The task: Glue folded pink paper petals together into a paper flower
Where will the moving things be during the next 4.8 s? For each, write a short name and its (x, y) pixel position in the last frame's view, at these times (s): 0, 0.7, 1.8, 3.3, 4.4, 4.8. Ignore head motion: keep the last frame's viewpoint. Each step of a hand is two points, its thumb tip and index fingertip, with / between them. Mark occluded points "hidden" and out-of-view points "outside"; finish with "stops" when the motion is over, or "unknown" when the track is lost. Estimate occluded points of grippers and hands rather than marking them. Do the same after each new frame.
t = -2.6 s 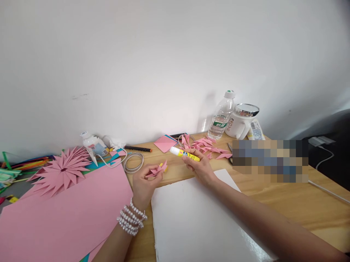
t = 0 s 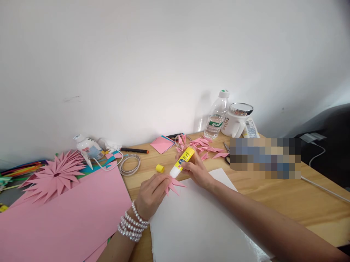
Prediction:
yellow and white glue stick: (182, 162) (182, 162) (177, 160) (173, 165) stops
partly assembled pink paper flower: (173, 185) (175, 186) (174, 190) (150, 168) (154, 171) (158, 172)
left hand: (178, 183)/(184, 181) (180, 187)/(187, 184) (177, 195)/(185, 190) (169, 168)/(166, 170) (171, 169)/(170, 172) (175, 173)/(173, 176)
right hand: (193, 163)/(195, 151) (192, 163)/(194, 152) (189, 161)/(190, 161) (200, 156)/(191, 148) (187, 162)/(185, 163) (183, 168)/(186, 173)

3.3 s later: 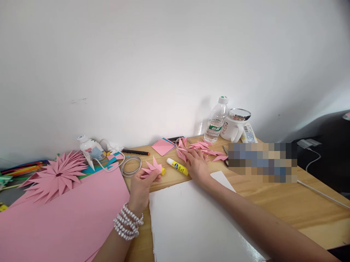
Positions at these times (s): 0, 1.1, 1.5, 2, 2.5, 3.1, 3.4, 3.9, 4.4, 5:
partly assembled pink paper flower: (153, 169) (157, 171) (161, 173) (162, 175) stops
folded pink paper petal: hidden (176, 163) (173, 165) (170, 172) stops
left hand: (171, 169)/(168, 171) (173, 170)/(172, 173) (177, 173)/(175, 177) (179, 175)/(175, 179) (180, 176)/(177, 180) stops
right hand: (200, 158)/(192, 151) (189, 164)/(186, 165) (185, 169)/(187, 174) (183, 177)/(181, 178) (182, 179)/(178, 179) (182, 180)/(180, 180) (181, 182)/(180, 181) (181, 183)/(181, 183) (182, 181)/(181, 182) (181, 180)/(183, 182)

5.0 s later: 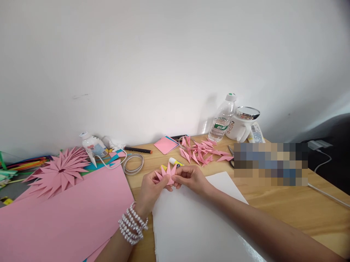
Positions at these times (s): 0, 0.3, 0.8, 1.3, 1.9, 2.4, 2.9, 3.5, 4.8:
left hand: (183, 175)/(182, 180) (185, 176)/(183, 179) (186, 176)/(184, 180) (183, 174)/(181, 179) (184, 175)/(182, 181) (185, 175)/(182, 180) (175, 167)/(183, 178) (182, 173)/(175, 163) (187, 190)/(191, 177)
right hand: (184, 179)/(186, 181) (184, 178)/(185, 180) (183, 177)/(187, 180) (186, 179)/(183, 179) (184, 179)/(185, 180) (184, 184)/(186, 178) (187, 182)/(190, 177) (192, 171)/(189, 171) (190, 174)/(188, 173)

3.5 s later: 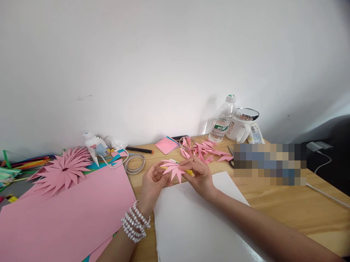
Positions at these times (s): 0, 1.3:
left hand: (183, 172)/(176, 162) (188, 188)/(192, 176)

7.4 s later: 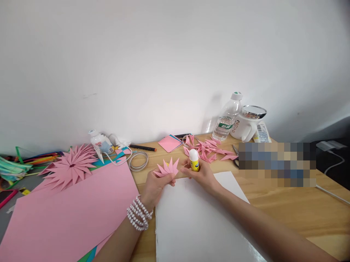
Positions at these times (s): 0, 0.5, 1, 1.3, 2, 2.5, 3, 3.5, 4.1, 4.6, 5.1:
yellow and white glue stick: (194, 161) (193, 161) (183, 166) (183, 168) (183, 169) (183, 172) (183, 172) (188, 165) (198, 151) (194, 160) (194, 162)
partly assembled pink paper flower: (168, 170) (171, 171) (161, 165) (160, 165) (160, 167) (160, 166) (160, 165) (162, 166) (186, 189) (190, 192) (189, 191)
left hand: (189, 174)/(185, 177) (191, 176)/(191, 175) (181, 168)/(181, 168) (181, 168)/(180, 169) (180, 168)/(178, 174) (179, 169)/(179, 171) (179, 168)/(179, 171) (181, 169)/(179, 174) (185, 190)/(196, 185) (189, 190)/(200, 186) (190, 190)/(198, 188)
right hand: (193, 169)/(200, 167) (190, 174)/(197, 171) (192, 167)/(192, 170) (191, 169)/(190, 167) (191, 173)/(195, 168) (190, 174)/(196, 170) (190, 175)/(195, 171) (193, 168)/(200, 165) (212, 150)/(214, 152) (206, 151)/(200, 160) (203, 157)/(202, 164)

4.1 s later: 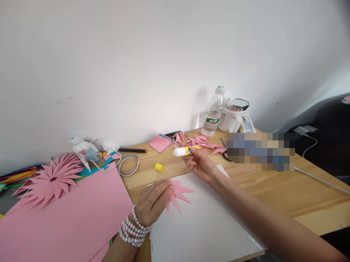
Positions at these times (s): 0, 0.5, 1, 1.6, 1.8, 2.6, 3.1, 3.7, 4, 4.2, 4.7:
yellow and white glue stick: (186, 151) (182, 162) (181, 165) (182, 164) (181, 163) (181, 163) (181, 163) (183, 159) (181, 162) (182, 163) (185, 160)
left hand: (176, 193)/(187, 187) (180, 193)/(191, 188) (181, 193)/(190, 190) (181, 193)/(189, 189) (183, 194)/(190, 190) (183, 193)/(190, 188) (183, 193)/(189, 188) (183, 199)/(190, 191) (181, 199)/(190, 190) (181, 199)/(190, 190) (178, 191)/(183, 185)
right hand: (201, 149)/(203, 151) (195, 151)/(191, 160) (192, 157)/(192, 164) (193, 158)/(192, 164) (193, 157)/(192, 163) (192, 158)/(192, 162) (192, 158)/(191, 161) (194, 151)/(193, 157) (192, 155)/(193, 159) (192, 155)/(193, 159) (196, 151)/(196, 155)

